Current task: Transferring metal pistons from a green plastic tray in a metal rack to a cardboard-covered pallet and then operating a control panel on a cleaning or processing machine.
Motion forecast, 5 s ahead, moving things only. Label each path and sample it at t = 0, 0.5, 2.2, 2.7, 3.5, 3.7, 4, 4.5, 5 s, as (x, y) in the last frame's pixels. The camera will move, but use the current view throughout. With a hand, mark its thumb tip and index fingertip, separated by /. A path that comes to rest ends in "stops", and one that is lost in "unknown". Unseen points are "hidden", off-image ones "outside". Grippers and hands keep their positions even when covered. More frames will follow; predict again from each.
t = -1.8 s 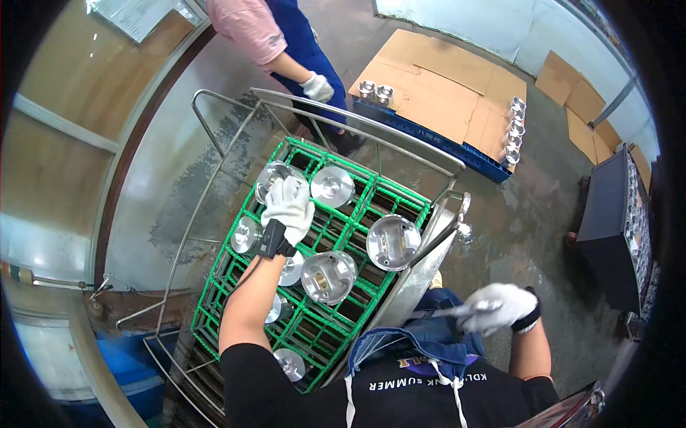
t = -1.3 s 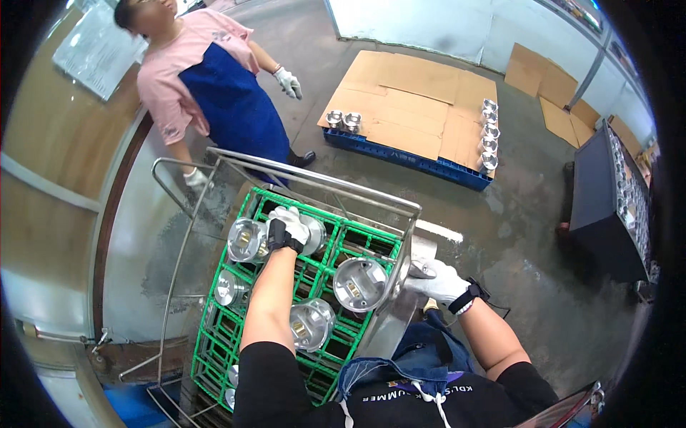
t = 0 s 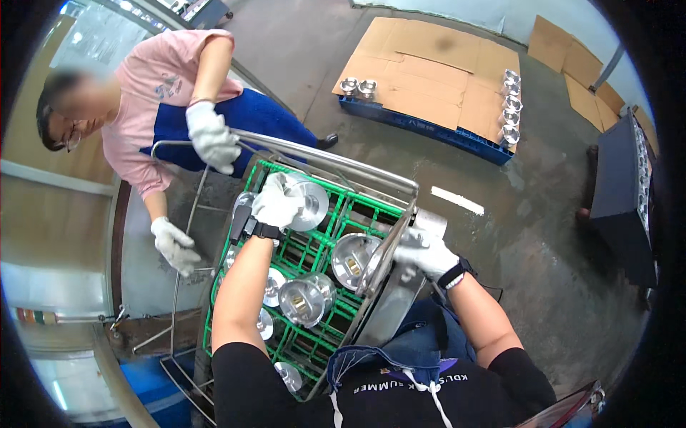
metal air blow gun: (409, 240) (410, 237) (435, 338) (438, 336) (427, 340) (429, 344) (431, 346) (430, 356) (380, 325)
silver metal piston: (303, 203) (307, 218) (315, 233) (315, 233) (315, 233) hidden hidden hidden hidden
silver metal piston: (272, 287) hidden (269, 321) (292, 282) (297, 276) (296, 275) (295, 275) (289, 276) (275, 280)
left hand: (299, 202)/(280, 179) (305, 238)/(308, 206) (257, 331)/(257, 326) (280, 271)/(263, 266) (287, 272)/(268, 263) (283, 274)/(268, 267) (281, 271)/(267, 265) (277, 281)/(265, 271) (258, 301)/(259, 289)
right hand: (393, 257)/(389, 247) (397, 252)/(398, 239) (437, 350)/(438, 336) (432, 352)/(437, 338) (425, 358)/(430, 344) (426, 363)/(430, 349) (429, 364)/(433, 351) (423, 372)/(425, 361) (382, 343)/(391, 334)

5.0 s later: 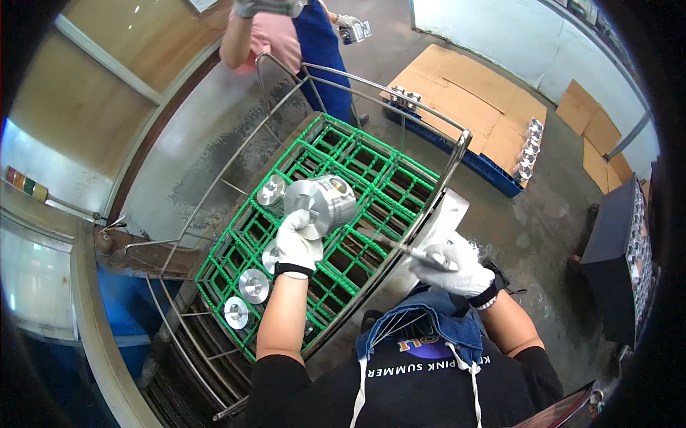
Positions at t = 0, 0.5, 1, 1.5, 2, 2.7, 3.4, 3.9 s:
metal air blow gun: (418, 255) (462, 256) (466, 248) (449, 242) (439, 237) (435, 251) (416, 240) (403, 252)
silver metal piston: (320, 205) (342, 204) (343, 206) (367, 177) stops
left hand: (302, 216)/(305, 207) (320, 209)/(329, 188) (306, 200)/(318, 180) (354, 178)/(348, 173) (369, 245)/(366, 240) (283, 183)/(292, 187) (269, 192)/(277, 188) (283, 202)/(283, 194)
right hand: (418, 273)/(425, 268) (446, 274)/(448, 267) (451, 259)/(448, 251) (433, 253)/(441, 258) (432, 247)/(437, 247) (428, 257)/(436, 249) (416, 254)/(420, 249) (404, 261)/(401, 255)

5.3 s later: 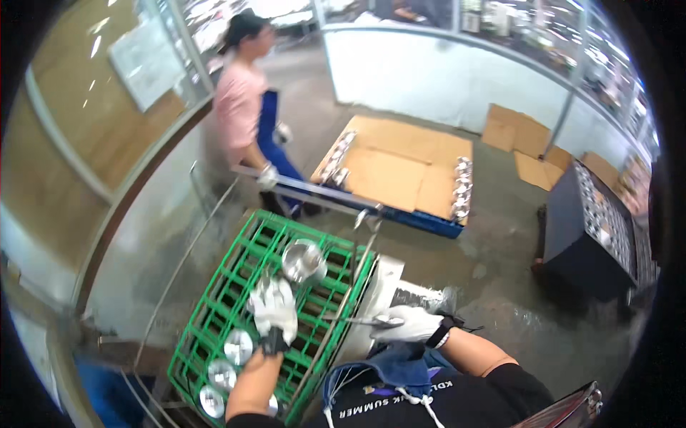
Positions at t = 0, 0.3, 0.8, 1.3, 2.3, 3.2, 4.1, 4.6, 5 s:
metal air blow gun: (375, 322) (362, 305) (362, 329) (352, 327) (329, 346) (340, 345) (368, 322) (382, 305) (372, 316)
silver metal piston: (268, 296) (291, 305) (289, 307) (289, 307) (289, 307) (289, 307) hidden hidden hidden
silver metal piston: (238, 347) (238, 347) (243, 342) (250, 343) (232, 344) (238, 335) (270, 321) (304, 268) (305, 265)
left hand: (289, 301)/(280, 283) (306, 317)/(309, 312) (238, 339)/(215, 329) (252, 344)/(225, 333) (227, 337)/(213, 327) (220, 341)/(223, 326) (262, 314)/(256, 307) (303, 269)/(295, 262) (223, 333)/(209, 330)
right hand: (375, 339)/(380, 332) (366, 320)/(376, 321) (369, 338)/(370, 330) (355, 341)/(365, 336) (337, 354)/(335, 345) (343, 355)/(335, 345) (371, 345)/(375, 337) (379, 322)/(392, 322) (371, 321)/(381, 316)

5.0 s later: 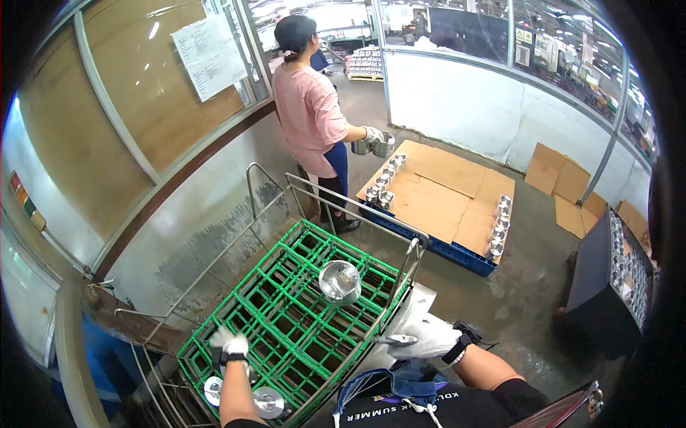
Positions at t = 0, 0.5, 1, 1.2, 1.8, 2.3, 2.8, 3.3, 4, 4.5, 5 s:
metal air blow gun: (392, 340) (373, 340) (382, 338) (376, 338) (361, 354) (379, 332) (374, 338) (389, 336) (392, 341) (384, 351) (373, 357)
silver metal piston: (229, 373) (227, 372) (244, 378) (242, 379) (241, 358) (283, 320) (276, 328) (304, 316) stops
silver metal piston: (267, 402) (267, 402) (267, 402) (267, 402) (267, 402) (267, 402) (267, 402) (267, 402) (267, 402) (279, 409) (274, 411)
left hand: (239, 337)/(225, 332) (240, 359)/(221, 351) (243, 369)/(235, 368) (245, 380)/(232, 361) (233, 351)/(219, 335) (268, 325)/(269, 313) (240, 321)/(261, 312) (296, 320)/(288, 314) (260, 403)/(252, 404) (281, 411)/(263, 405) (276, 412)/(264, 396)
right hand: (390, 345)/(400, 342) (373, 349)/(383, 349) (381, 353)/(390, 350) (378, 351)/(389, 350) (365, 361)/(367, 362) (379, 353)/(385, 349) (372, 361)/(377, 357) (386, 349)/(385, 347) (389, 347)/(399, 346) (387, 361)/(394, 356) (379, 367)/(384, 363)

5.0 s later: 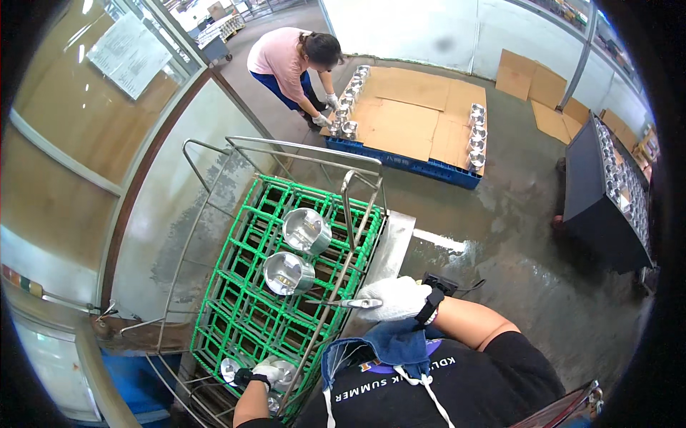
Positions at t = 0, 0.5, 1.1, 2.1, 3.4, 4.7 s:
metal air blow gun: (356, 304) (348, 299) (336, 308) (343, 288) (295, 301) (303, 306)
silver metal piston: (281, 374) (257, 346) (230, 338) (261, 313) stops
silver metal piston: (229, 370) (229, 370) (229, 370) (240, 368) (214, 312) (229, 285)
left hand: (290, 373)/(278, 359) (253, 349)/(236, 333) (222, 344)/(224, 331) (231, 370)/(231, 367) (210, 315)/(200, 310) (231, 314)/(225, 316)
right hand: (363, 314)/(370, 308) (353, 321)/(359, 315) (343, 324)/(346, 319) (346, 306)/(354, 298) (298, 313)/(296, 303) (305, 314)/(307, 304)

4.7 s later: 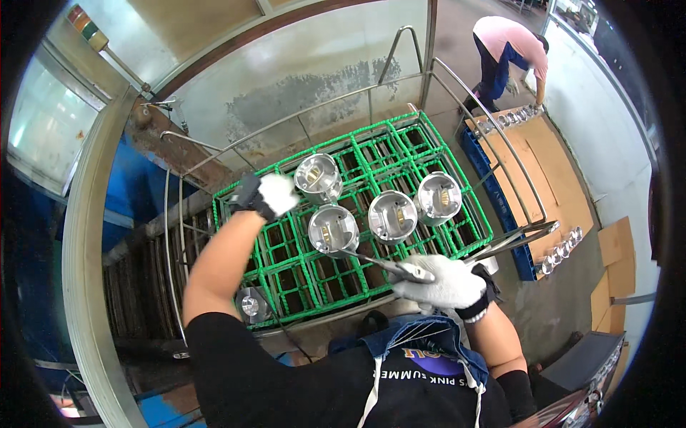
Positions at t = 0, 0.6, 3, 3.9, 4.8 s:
metal air blow gun: (403, 270) (380, 252) (433, 294) (400, 298) (360, 312)
silver metal piston: (252, 305) (251, 304) (283, 242) (288, 256) (288, 256)
left hand: (295, 201)/(285, 198) (255, 284)/(258, 293) (309, 253)/(304, 252) (337, 321)/(317, 299) (382, 419)/(374, 417)
right hand: (402, 279)/(404, 270) (378, 272)/(385, 262) (424, 313)/(426, 307) (391, 314)/(389, 290) (359, 326)/(372, 319)

